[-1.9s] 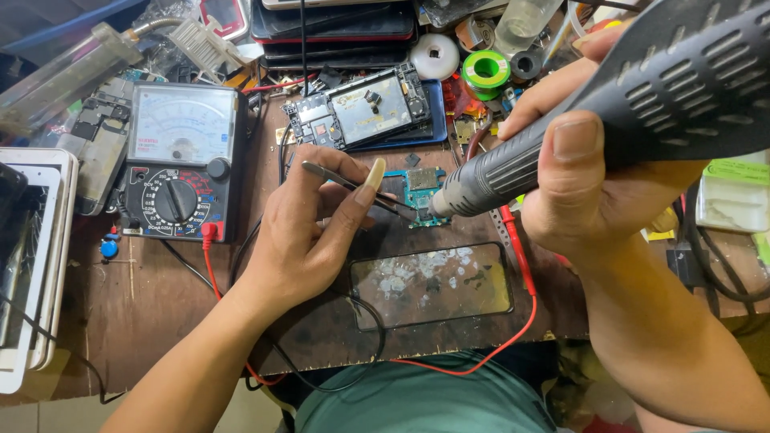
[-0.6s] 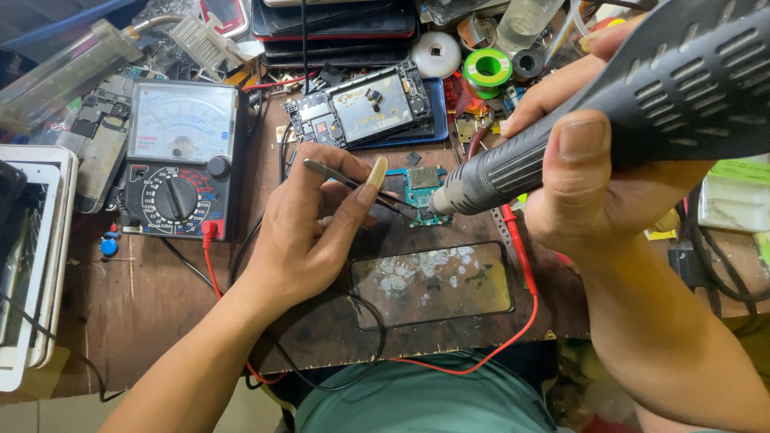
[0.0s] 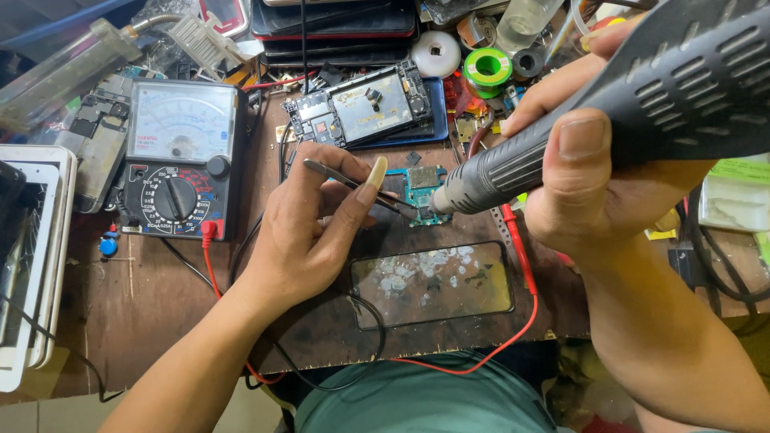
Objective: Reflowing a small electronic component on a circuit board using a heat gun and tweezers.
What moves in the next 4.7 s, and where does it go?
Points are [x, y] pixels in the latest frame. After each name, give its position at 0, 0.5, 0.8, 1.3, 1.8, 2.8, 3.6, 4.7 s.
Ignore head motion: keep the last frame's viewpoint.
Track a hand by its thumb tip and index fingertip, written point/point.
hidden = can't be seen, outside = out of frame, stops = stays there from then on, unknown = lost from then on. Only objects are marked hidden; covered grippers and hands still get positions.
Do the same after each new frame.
black hot air gun: [624, 108] [623, 109] [623, 109] [612, 119] [605, 121] [604, 121] [625, 115] [604, 97]
left hand: [373, 192]/[355, 178] [373, 192]/[355, 179] [372, 191]/[356, 180] [373, 190]/[351, 178] [365, 190]/[345, 175] stops
right hand: [572, 115]/[552, 120] [570, 115]/[551, 117] [570, 115]/[558, 108] [555, 131]/[560, 96] [551, 122]/[563, 85] [551, 125]/[559, 92] [573, 122]/[527, 140] [570, 103]/[561, 112]

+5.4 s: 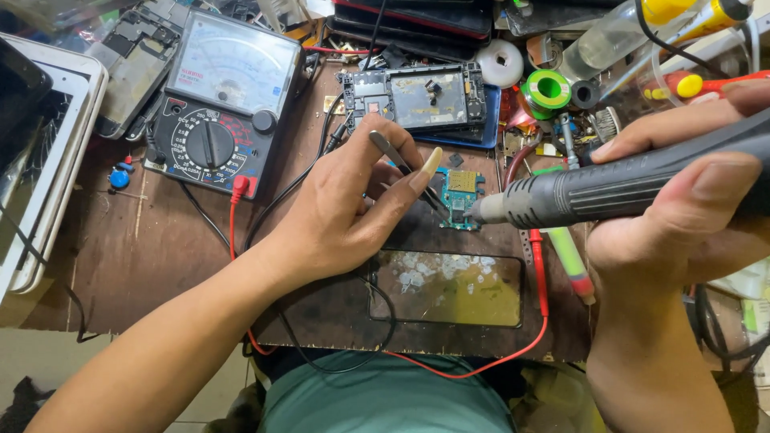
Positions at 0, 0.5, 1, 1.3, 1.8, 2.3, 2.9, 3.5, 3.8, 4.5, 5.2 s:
black hot air gun: [676, 171] [663, 167] [667, 166] [665, 168] [665, 164] [669, 167] [665, 164] [663, 162] [669, 160] [663, 164] [663, 162]
right hand: [735, 160]/[603, 160] [693, 159]/[596, 184] [713, 160]/[602, 164] [707, 162]/[602, 164] [686, 151]/[606, 187] [682, 158]/[597, 167] [677, 155]/[597, 170] [679, 151]/[600, 178] [688, 150]/[608, 178] [675, 158]/[596, 173] [676, 153]/[609, 185]

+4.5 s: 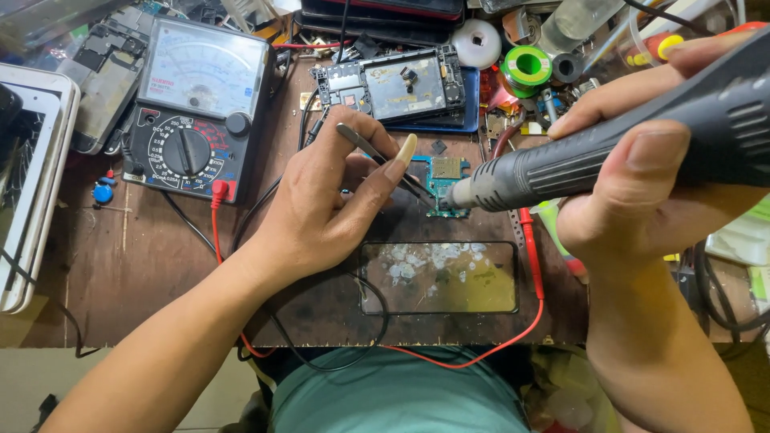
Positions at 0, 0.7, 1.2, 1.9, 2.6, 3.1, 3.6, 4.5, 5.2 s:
black hot air gun: [635, 130] [636, 129] [642, 127] [641, 127] [638, 129] [639, 127] [637, 128] [691, 110] [685, 117]
right hand: [642, 122]/[572, 147] [645, 117]/[587, 158] [659, 111]/[587, 154] [652, 118]/[576, 140] [650, 119]/[572, 144] [642, 120]/[572, 149] [639, 124]/[571, 142] [655, 117]/[592, 156] [651, 123]/[604, 143]

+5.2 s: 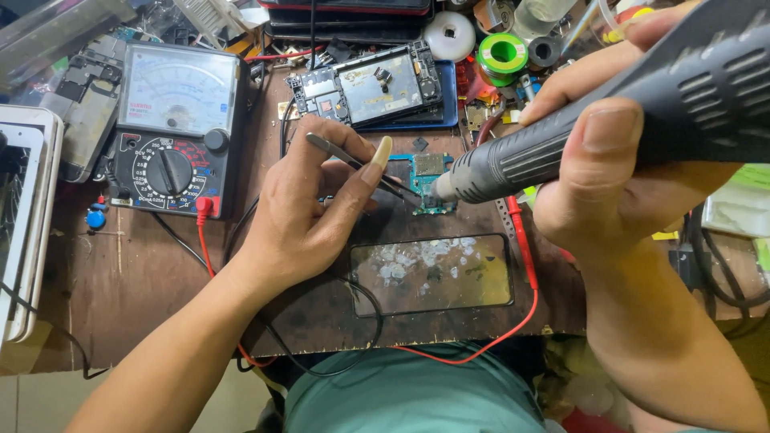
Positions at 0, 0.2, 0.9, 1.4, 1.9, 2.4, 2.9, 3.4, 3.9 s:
right hand: [601, 106]/[568, 129] [602, 102]/[562, 139] [606, 99]/[556, 141] [592, 111]/[555, 135] [602, 106]/[553, 149] [594, 109]/[578, 109] [597, 102]/[557, 147] [585, 111]/[571, 117] [607, 98]/[557, 142]

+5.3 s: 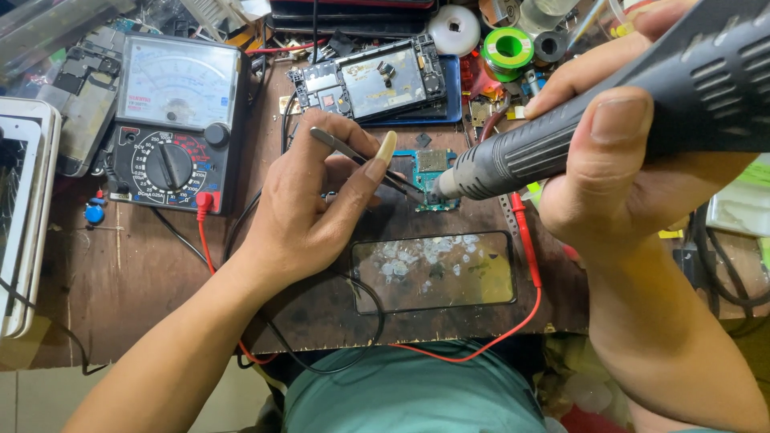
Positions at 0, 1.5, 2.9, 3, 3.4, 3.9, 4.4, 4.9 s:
black hot air gun: [645, 84] [646, 81] [647, 82] [647, 82] [647, 82] [648, 82] [649, 84] [669, 84]
right hand: [605, 93]/[567, 126] [610, 92]/[564, 133] [612, 88]/[564, 137] [611, 90]/[564, 137] [612, 88]/[559, 138] [612, 89]/[565, 135] [609, 94]/[556, 143] [632, 89]/[672, 44]

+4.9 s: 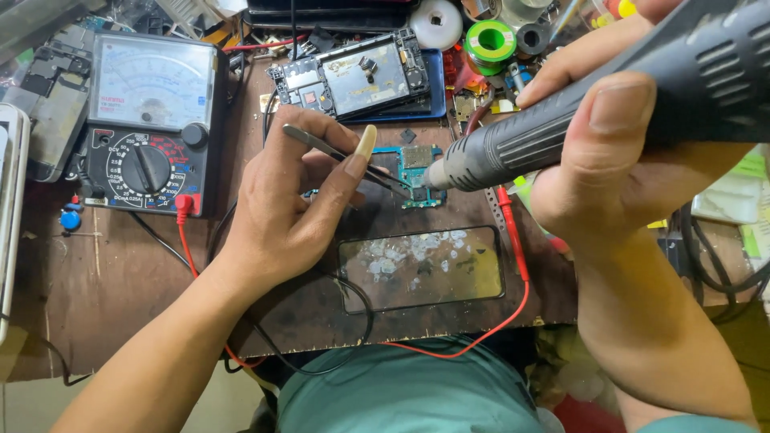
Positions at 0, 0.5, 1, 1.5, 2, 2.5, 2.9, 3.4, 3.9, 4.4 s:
black hot air gun: [647, 72] [627, 77] [626, 81] [639, 75] [635, 89] [634, 93] [631, 92] [631, 101] [642, 90] [634, 96]
right hand: [609, 78]/[650, 32] [587, 86]/[552, 133] [584, 91]/[547, 129] [593, 80]/[564, 118] [586, 96]/[562, 93] [581, 100]/[544, 113] [584, 97]/[563, 102] [577, 104]/[538, 132] [593, 93]/[592, 83] [587, 95]/[555, 124]

